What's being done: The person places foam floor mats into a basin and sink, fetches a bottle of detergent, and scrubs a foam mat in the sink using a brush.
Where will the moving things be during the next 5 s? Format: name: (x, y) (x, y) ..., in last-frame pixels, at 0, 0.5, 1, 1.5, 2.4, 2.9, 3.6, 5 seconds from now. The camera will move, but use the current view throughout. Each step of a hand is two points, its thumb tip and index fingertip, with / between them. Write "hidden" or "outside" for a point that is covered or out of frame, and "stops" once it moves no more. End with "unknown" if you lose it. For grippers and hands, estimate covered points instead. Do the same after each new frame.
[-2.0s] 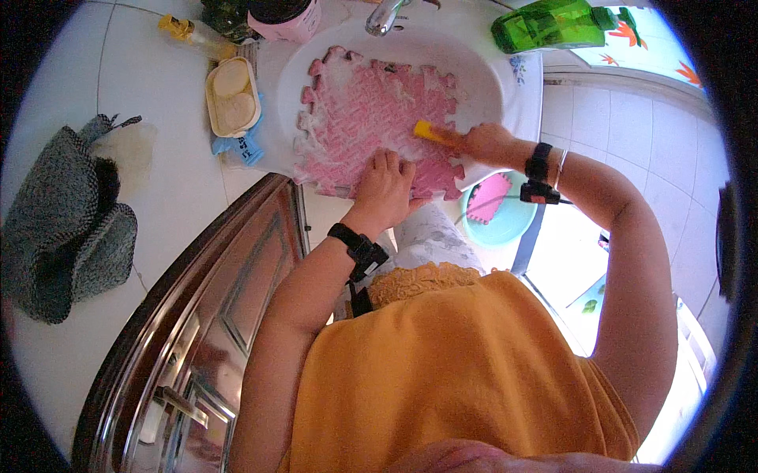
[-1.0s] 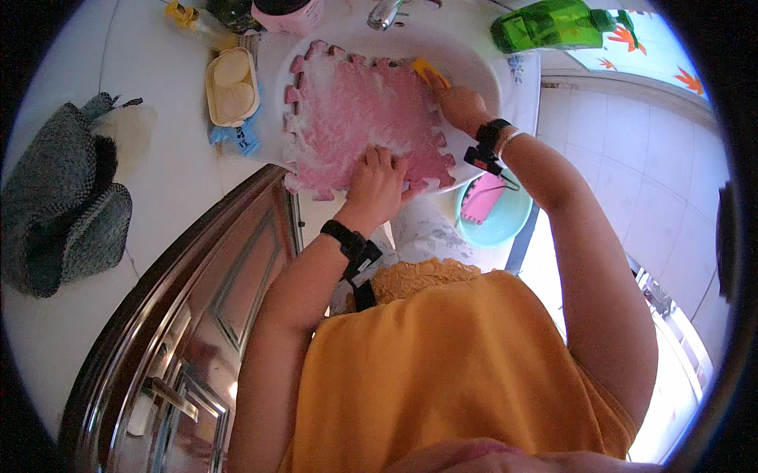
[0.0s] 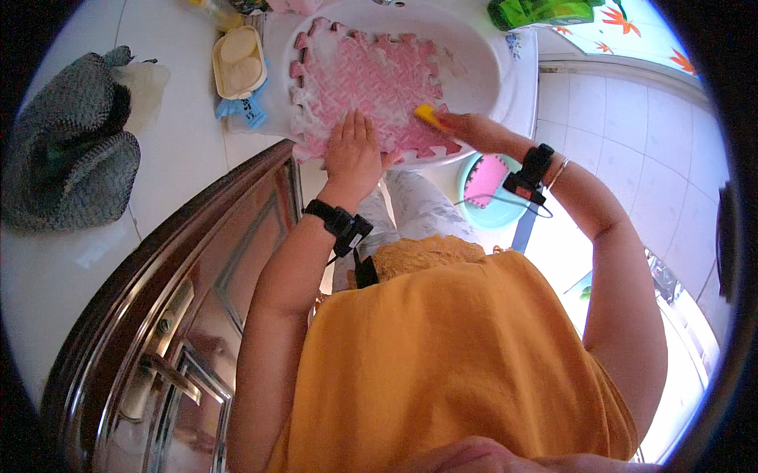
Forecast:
pink foam puzzle mat: (370, 92) (383, 92) (390, 87) (380, 91) (386, 80) (379, 79) (369, 96) (382, 111)
yellow scrub brush: (431, 117) (396, 131) (418, 125) (442, 126) (441, 83) (423, 78) (444, 138) (433, 168)
left hand: (395, 150)/(367, 115) (414, 166)/(381, 112) (419, 161)/(389, 107) (423, 154)/(411, 123) (424, 143)/(410, 115) (419, 145)/(405, 117) (417, 158)/(389, 117) (418, 180)/(386, 144)
right hand: (439, 131)/(426, 117) (417, 143)/(404, 126) (437, 140)/(427, 126) (454, 135)/(447, 126) (461, 89)/(442, 74) (437, 92)/(421, 72) (461, 155)/(443, 133) (442, 181)/(437, 176)

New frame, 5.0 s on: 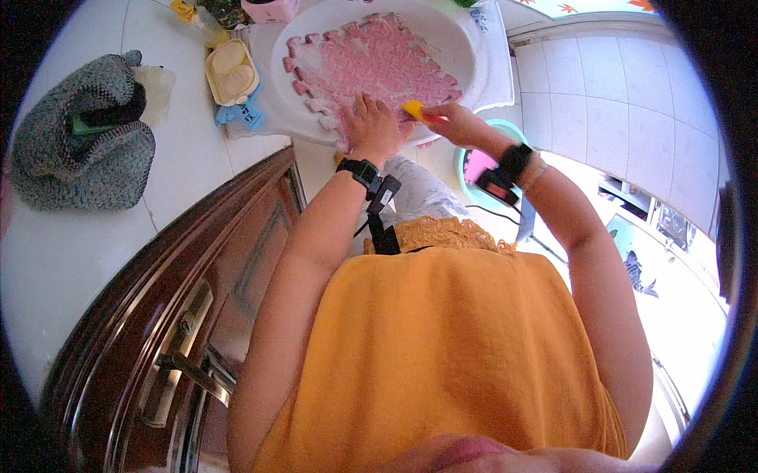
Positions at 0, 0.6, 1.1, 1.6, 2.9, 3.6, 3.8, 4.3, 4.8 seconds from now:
pink foam puzzle mat: (367, 73) (371, 66) (374, 70) (369, 68) (352, 77) (358, 68) (347, 73) stops
yellow scrub brush: (418, 111) (414, 101) (418, 103) (412, 85) (439, 85) (421, 56) (418, 81) (409, 55) (393, 42)
left hand: (407, 124)/(376, 100) (406, 112)/(382, 90) (410, 115)/(388, 94) (405, 114)/(379, 90) (394, 115)/(370, 94) (400, 112)/(378, 93) (391, 116)/(371, 98) stops
right hand: (427, 120)/(423, 119) (427, 112)/(422, 107) (427, 115)/(424, 112) (417, 97)/(417, 93) (451, 97)/(449, 89) (433, 69)/(434, 66) (434, 87)/(427, 80) (427, 70)/(416, 63) (413, 58)/(401, 47)

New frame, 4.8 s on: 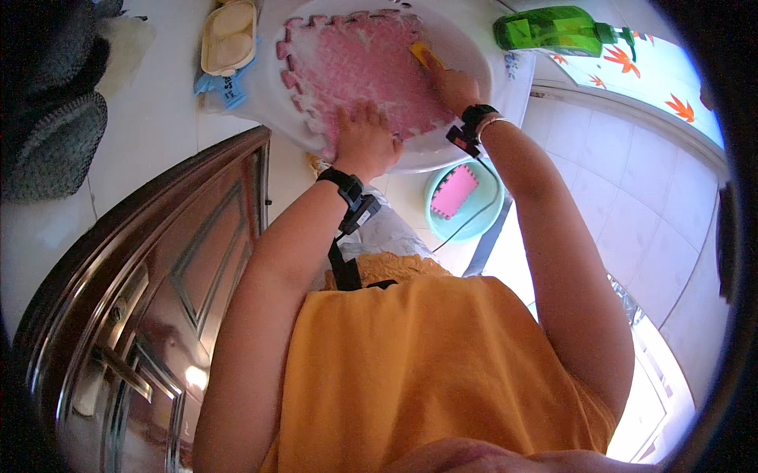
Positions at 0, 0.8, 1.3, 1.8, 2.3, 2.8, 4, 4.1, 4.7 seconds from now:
pink foam puzzle mat: (360, 76) (354, 76) (388, 88) (424, 120) (435, 131) (455, 121) (434, 120) (432, 120) (399, 94)
yellow scrub brush: (424, 56) (424, 78) (453, 80) (468, 96) (473, 135) (491, 123) (515, 143) (506, 147) (470, 127)
left hand: (394, 137)/(381, 111) (389, 136)/(375, 109) (388, 176)/(387, 124) (373, 191)/(399, 158) (364, 138)/(370, 109) (463, 203)/(479, 166) (447, 188)/(468, 168) (449, 188)/(468, 166) (440, 159)/(447, 140)
right hand: (439, 81)/(430, 64) (432, 95)/(425, 77) (461, 105)/(454, 86) (485, 112)/(481, 105) (487, 169)/(488, 160) (511, 149)/(511, 144) (530, 166)/(527, 152) (523, 169)/(519, 155) (487, 141)/(477, 130)

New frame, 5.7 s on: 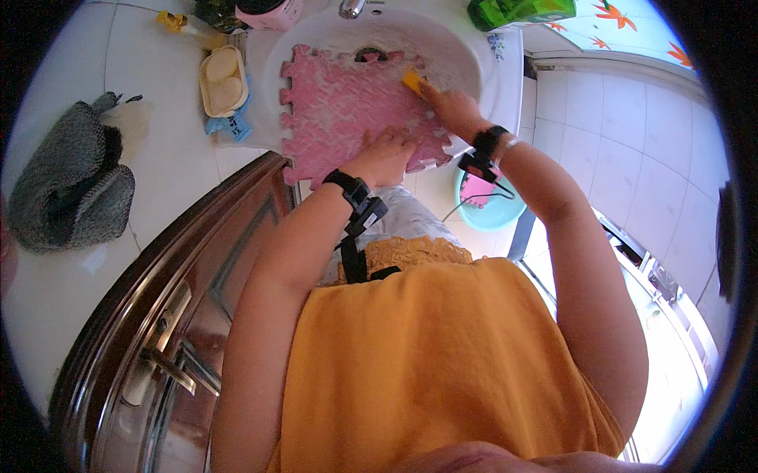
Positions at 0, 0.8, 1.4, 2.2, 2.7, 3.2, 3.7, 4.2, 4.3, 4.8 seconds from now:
pink foam puzzle mat: (359, 115) (354, 109) (349, 108) (373, 122) (360, 115) (344, 114) (342, 115) (347, 120) (340, 125) (344, 120)
yellow scrub brush: (416, 83) (410, 65) (407, 52) (422, 61) (408, 66) (394, 73) (363, 54) (380, 102) (389, 125) (389, 99)
left hand: (399, 166)/(414, 136) (392, 159)/(410, 133) (390, 159)/(407, 134) (412, 171)/(428, 147) (404, 162)/(422, 140) (390, 164)/(409, 140) (390, 163)/(410, 141) (392, 162)/(411, 144) (389, 162)/(404, 147) (392, 165)/(405, 154)
right hand: (436, 112)/(425, 94) (428, 76)/(415, 58) (426, 75)/(415, 60) (433, 82)/(424, 66) (424, 80)/(412, 63) (412, 88)/(399, 71) (385, 74)/(372, 58) (399, 105)/(380, 85) (409, 129)/(385, 113) (411, 120)/(394, 108)

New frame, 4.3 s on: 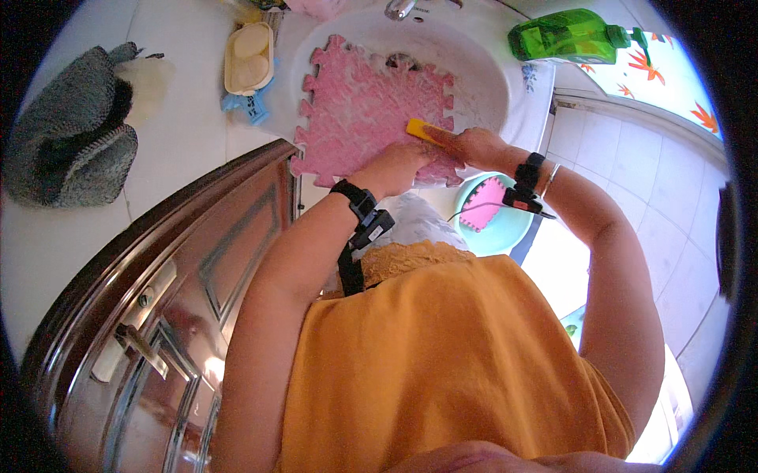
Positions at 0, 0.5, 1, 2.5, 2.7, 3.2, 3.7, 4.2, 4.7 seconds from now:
pink foam puzzle mat: (374, 118) (380, 115) (389, 112) (407, 112) (393, 109) (378, 94) (391, 85) (396, 88) (397, 93)
yellow scrub brush: (425, 131) (430, 105) (429, 82) outside (433, 26) (377, 95) (404, 69) (400, 46) (379, 38)
chrome lever faucet: (400, 8) (400, 8) (400, 8) outside outside stops
left hand: (416, 169)/(435, 157) (419, 172)/(434, 164) (425, 167)/(435, 160) (396, 183)/(413, 150) (387, 176)/(400, 149) (379, 162)/(390, 135) (387, 155)/(398, 131) (396, 158)/(410, 133) (397, 162)/(404, 139)
right hand: (444, 141)/(424, 118) (447, 132)/(432, 115) (445, 108)/(430, 82) outside (459, 24)/outside (399, 104)/(391, 100) (412, 96)/(399, 79) (400, 56)/(399, 59) (387, 58)/(385, 57)

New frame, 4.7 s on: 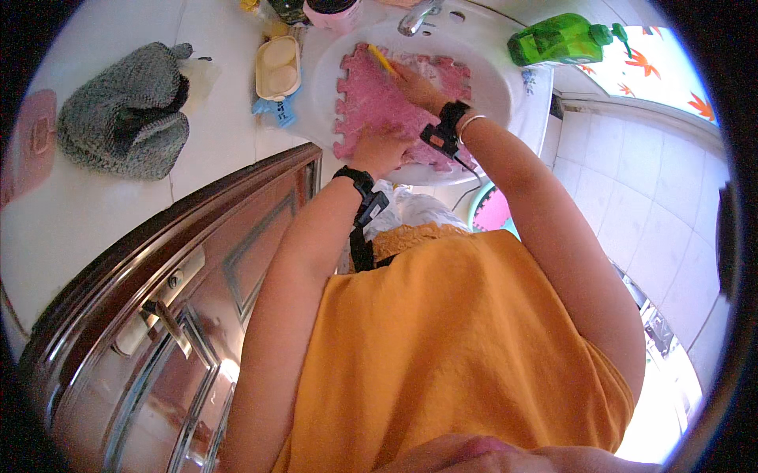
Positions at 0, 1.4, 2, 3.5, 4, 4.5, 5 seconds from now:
pink foam puzzle mat: (402, 106) (412, 108) (404, 109) (390, 107) (408, 117) (468, 155) (448, 150)
yellow scrub brush: (384, 61) (419, 96) (419, 127) (378, 73) (464, 96) (548, 121) (534, 161)
left hand: (406, 162)/(410, 143) (414, 157)/(415, 145) (412, 155)/(406, 151) (396, 155)/(394, 146) (415, 167)/(420, 158) (441, 196)/(458, 187) (384, 165)/(371, 144)
right hand: (392, 78)/(390, 77) (435, 110)/(428, 99) (429, 130)/(423, 122) (386, 88)/(384, 77) (483, 113)/(483, 105) (524, 148)/(530, 146) (502, 177)/(508, 178)

